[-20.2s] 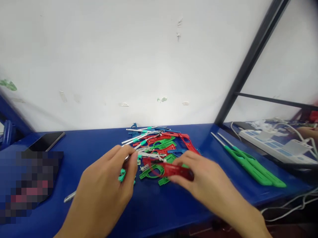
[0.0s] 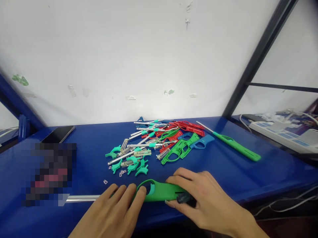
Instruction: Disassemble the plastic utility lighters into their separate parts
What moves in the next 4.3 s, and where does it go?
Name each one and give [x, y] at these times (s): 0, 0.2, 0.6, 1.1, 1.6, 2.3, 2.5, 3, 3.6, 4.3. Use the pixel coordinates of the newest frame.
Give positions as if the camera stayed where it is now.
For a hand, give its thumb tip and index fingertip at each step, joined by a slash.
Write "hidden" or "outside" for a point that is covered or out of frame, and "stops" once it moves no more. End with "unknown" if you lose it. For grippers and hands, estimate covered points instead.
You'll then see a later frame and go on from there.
green utility lighter body: [160, 191] [160, 190] [158, 188] [145, 183] [149, 191] [154, 197] [154, 197] [153, 194] stops
green lighter casing cover half: hidden hidden hidden [173, 174] [184, 169] stops
dark purple-handled screwdriver: [184, 198] [189, 201] [185, 197] [197, 178] [183, 211] [187, 198] [188, 194] [199, 186] [183, 188] [171, 160]
clear lighter fuel tank: hidden hidden hidden hidden [162, 200] [166, 186] [165, 187] [172, 175] [159, 184] [159, 159]
teal lighter trigger: [151, 189] [151, 188] [149, 186] [145, 191] [140, 197] hidden hidden hidden hidden [141, 198]
metal nozzle tube with wires: [87, 198] [85, 201] [80, 201] [55, 216] [68, 213] [85, 208] [87, 207] [80, 216] [77, 217] [52, 228]
left hand: [122, 209]/[142, 195] [123, 205]/[141, 191] [114, 205]/[142, 189] [120, 196]/[128, 185] [126, 197]/[135, 189] [143, 188]/[153, 184] [144, 188]/[154, 193] [143, 187]/[151, 178] [139, 189]/[149, 186] [124, 173]/[129, 175]
right hand: [169, 201]/[165, 187] [172, 199]/[166, 187] [171, 197]/[165, 184] [186, 179]/[180, 171] [168, 209]/[167, 199] [172, 186]/[167, 189] [176, 185]/[168, 187] [184, 171]/[179, 175] [165, 174]/[173, 192] [165, 158]/[162, 160]

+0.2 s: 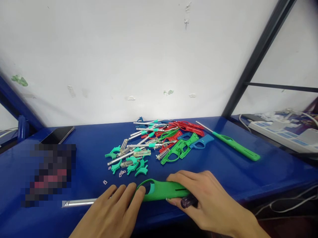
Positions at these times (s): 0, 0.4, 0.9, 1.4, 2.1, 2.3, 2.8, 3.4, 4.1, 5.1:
green utility lighter body: [160, 190] [158, 188] [145, 183] [149, 191] [154, 197] [154, 198] [153, 194] [152, 195] [151, 195] [153, 192]
green lighter casing cover half: hidden hidden [172, 174] [184, 169] stops
dark purple-handled screwdriver: [188, 201] [185, 197] [196, 178] [183, 211] [186, 198] [187, 194] [199, 186] [183, 188] [170, 160] [174, 197]
clear lighter fuel tank: hidden hidden hidden [162, 200] [165, 187] [165, 187] [172, 175] [159, 184] [159, 159] [155, 162]
teal lighter trigger: [151, 188] [149, 186] [144, 191] [139, 197] hidden hidden hidden hidden [140, 198] [139, 193]
metal nozzle tube with wires: [84, 202] [79, 201] [55, 217] [68, 213] [85, 209] [86, 208] [79, 217] [77, 218] [52, 229] [61, 217]
left hand: [122, 206]/[141, 191] [114, 206]/[142, 189] [120, 196]/[128, 186] [126, 197]/[134, 189] [143, 188]/[152, 184] [143, 188]/[153, 194] [142, 187]/[151, 178] [139, 190]/[148, 186] [124, 173]/[128, 175] [120, 193]/[132, 191]
right hand: [172, 199]/[166, 187] [171, 197]/[164, 185] [186, 179]/[179, 171] [167, 209]/[167, 200] [172, 186]/[166, 189] [176, 185]/[167, 187] [183, 171]/[178, 176] [164, 174]/[173, 192] [165, 158]/[161, 161] [166, 193]/[157, 194]

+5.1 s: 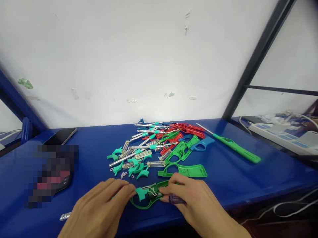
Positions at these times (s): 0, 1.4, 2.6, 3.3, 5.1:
metal nozzle tube with wires: [66, 216] [69, 209] [70, 207] [56, 227] [63, 209]
left hand: [122, 194]/[134, 192] [118, 200]/[130, 190] [106, 193]/[136, 180] [109, 204]/[138, 184] [129, 167]/[134, 163]
right hand: [167, 195]/[158, 196] [168, 197]/[157, 194] [172, 193]/[157, 188] [171, 193]/[158, 188] [175, 192]/[158, 187]

